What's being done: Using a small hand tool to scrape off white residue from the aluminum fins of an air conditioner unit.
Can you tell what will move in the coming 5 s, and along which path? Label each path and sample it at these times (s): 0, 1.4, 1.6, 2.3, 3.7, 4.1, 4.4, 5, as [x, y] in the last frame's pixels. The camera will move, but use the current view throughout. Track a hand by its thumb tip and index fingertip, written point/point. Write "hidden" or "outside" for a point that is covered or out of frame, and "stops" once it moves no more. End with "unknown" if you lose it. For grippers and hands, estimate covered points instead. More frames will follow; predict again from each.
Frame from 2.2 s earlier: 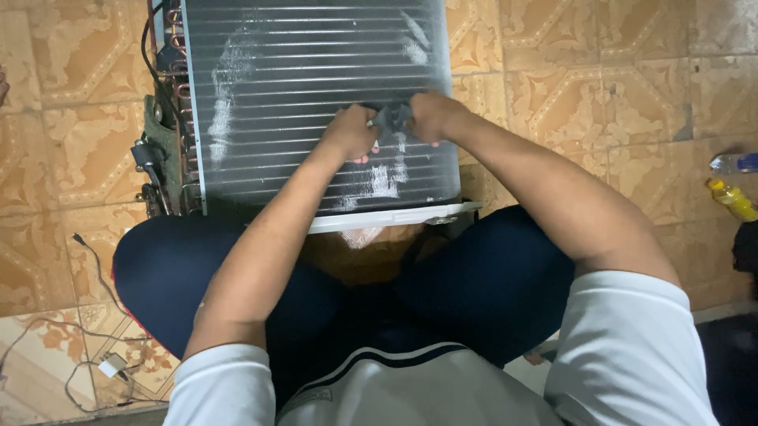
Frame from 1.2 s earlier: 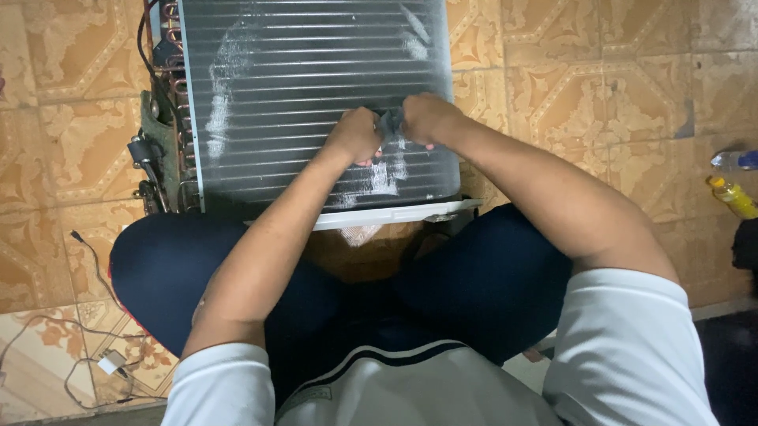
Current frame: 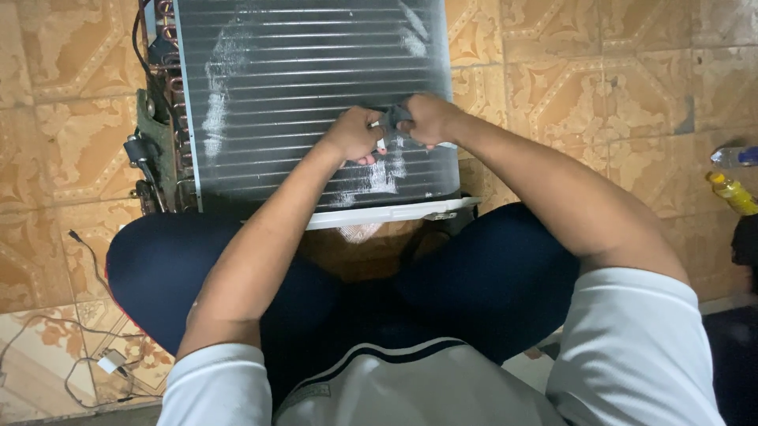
gray metal scraper blade: [384, 123] [347, 126] [334, 133] [317, 168] [366, 220] [367, 230] [351, 232] [349, 241]
light gray metal scraper blade: [403, 117] [424, 109] [428, 110] [412, 129] [426, 172] [431, 172] [437, 176] [449, 161]
left hand: [380, 131]/[386, 127] [333, 143]/[331, 121] [317, 150]/[315, 142] [310, 170]/[324, 169] [340, 225]/[338, 220] [339, 232]/[339, 226] [334, 224]/[332, 220] [339, 245]/[331, 236]
right hand: [404, 129]/[415, 138] [421, 132]/[442, 128] [424, 126]/[441, 115] [409, 135]/[424, 146] [463, 204]/[434, 162] [463, 206]/[431, 158] [467, 208]/[436, 160] [475, 197]/[446, 146]

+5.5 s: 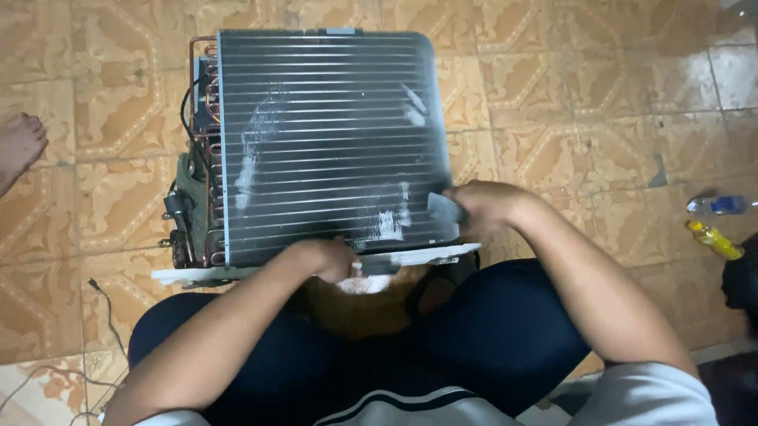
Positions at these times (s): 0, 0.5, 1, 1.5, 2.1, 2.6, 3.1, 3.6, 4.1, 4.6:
gray metal scraper blade: [372, 267] [368, 207] [384, 202] [361, 193] [344, 201] [374, 197] [384, 205] stops
light gray metal scraper blade: [444, 209] [417, 189] [416, 190] [417, 176] [414, 189] [412, 190] [410, 194] stops
left hand: [356, 275]/[341, 278] [352, 227]/[362, 207] [376, 208]/[378, 201] [349, 210]/[348, 194] [318, 211]/[332, 206] [365, 205]/[365, 200] [368, 215]/[370, 212] [374, 209]/[371, 204] [379, 209]/[375, 202] [381, 209]/[377, 203]
right hand: [465, 234]/[446, 206] [427, 202]/[422, 184] [417, 196]/[422, 190] [414, 186]/[417, 182] [412, 196]/[424, 202] [410, 198]/[419, 200] [408, 201]/[417, 206] stops

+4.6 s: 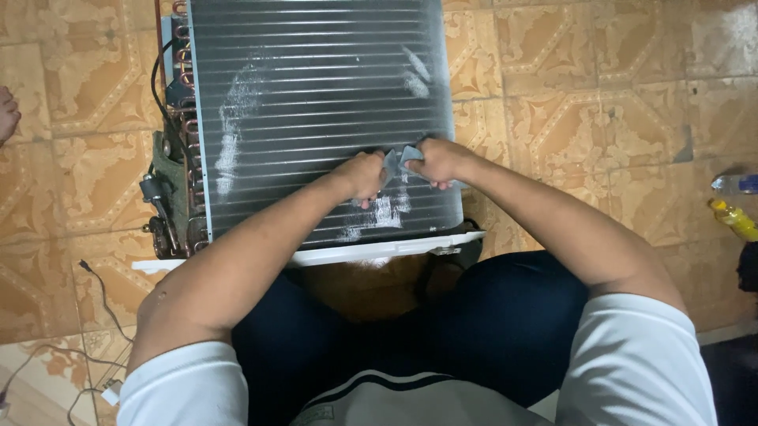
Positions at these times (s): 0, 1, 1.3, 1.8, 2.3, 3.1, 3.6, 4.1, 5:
left hand: [383, 175]/[379, 167] [386, 175]/[383, 175] [385, 174]/[382, 175] [385, 171]/[383, 174] [384, 173]/[382, 172] [385, 171]/[383, 173] [383, 174]/[383, 175] [383, 177]/[383, 185] [395, 183]/[396, 184]

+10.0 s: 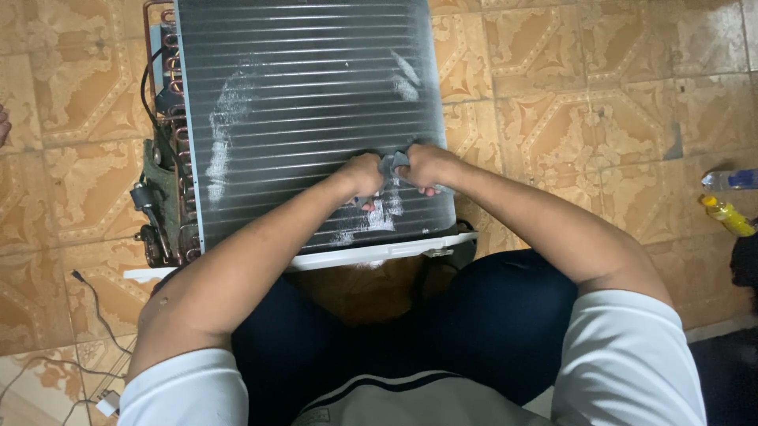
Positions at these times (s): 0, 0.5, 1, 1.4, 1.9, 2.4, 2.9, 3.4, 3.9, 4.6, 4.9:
right hand: [403, 172]/[414, 179] [402, 170]/[413, 176] [407, 168]/[415, 164] [406, 168]/[414, 168] [406, 169]/[414, 169] [406, 170]/[417, 175] [405, 168]/[415, 173] [404, 171]/[415, 175] [401, 170]/[410, 179] [404, 168]/[411, 166] [404, 168]/[411, 165]

